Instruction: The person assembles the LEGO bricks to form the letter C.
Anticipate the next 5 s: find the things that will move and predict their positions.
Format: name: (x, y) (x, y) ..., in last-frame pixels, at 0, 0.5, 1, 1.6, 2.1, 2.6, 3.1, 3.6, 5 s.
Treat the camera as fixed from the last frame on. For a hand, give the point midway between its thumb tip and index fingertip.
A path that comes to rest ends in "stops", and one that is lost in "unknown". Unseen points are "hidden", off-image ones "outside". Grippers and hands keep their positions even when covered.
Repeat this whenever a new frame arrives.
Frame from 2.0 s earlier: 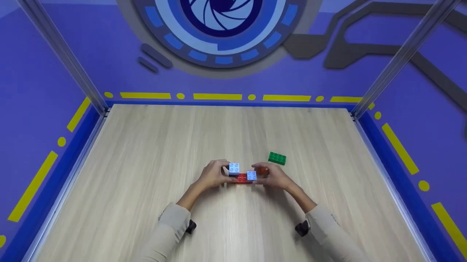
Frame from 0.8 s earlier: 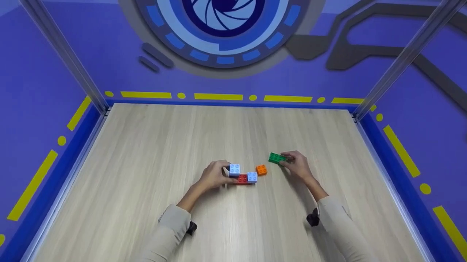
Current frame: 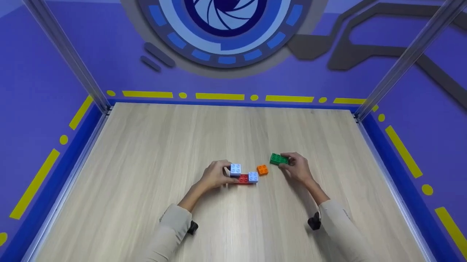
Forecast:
green LEGO brick: (279, 159) (281, 162) (270, 161) (252, 162) (245, 166) stops
right hand: (283, 162) (285, 165) (274, 165) (255, 165) (249, 169) (250, 170) (250, 171) (249, 171) (264, 174)

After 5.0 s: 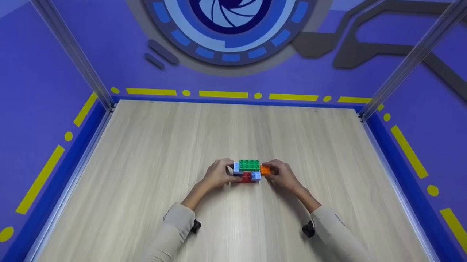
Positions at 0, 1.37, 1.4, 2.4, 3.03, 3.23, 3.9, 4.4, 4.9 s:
orange LEGO brick: (266, 170) (260, 170) (260, 170) (261, 169) (261, 169) (261, 169) (261, 169) (261, 170) (259, 163)
left hand: (243, 178) (250, 168) (250, 168) (249, 169) (250, 169) (250, 169) (249, 169) (246, 168) (241, 163)
right hand: (267, 173) (260, 173) (260, 173) (261, 172) (261, 172) (261, 172) (261, 171) (266, 175) (259, 183)

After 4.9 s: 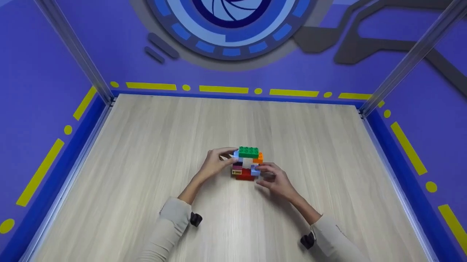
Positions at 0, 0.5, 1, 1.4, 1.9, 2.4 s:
green LEGO brick: (248, 152) (246, 151) (247, 151) (245, 151) (245, 141) (246, 140)
orange LEGO brick: (258, 158) (255, 156) (256, 157) (254, 156) (254, 147) (254, 146)
multicolored LEGO assembly with red base: (243, 170) (242, 172) (242, 171) (242, 170) (243, 158) (242, 157)
left hand: (240, 158) (239, 159) (238, 167) (238, 165) (238, 155) (235, 152)
right hand: (259, 178) (255, 179) (256, 178) (256, 175) (257, 164) (261, 162)

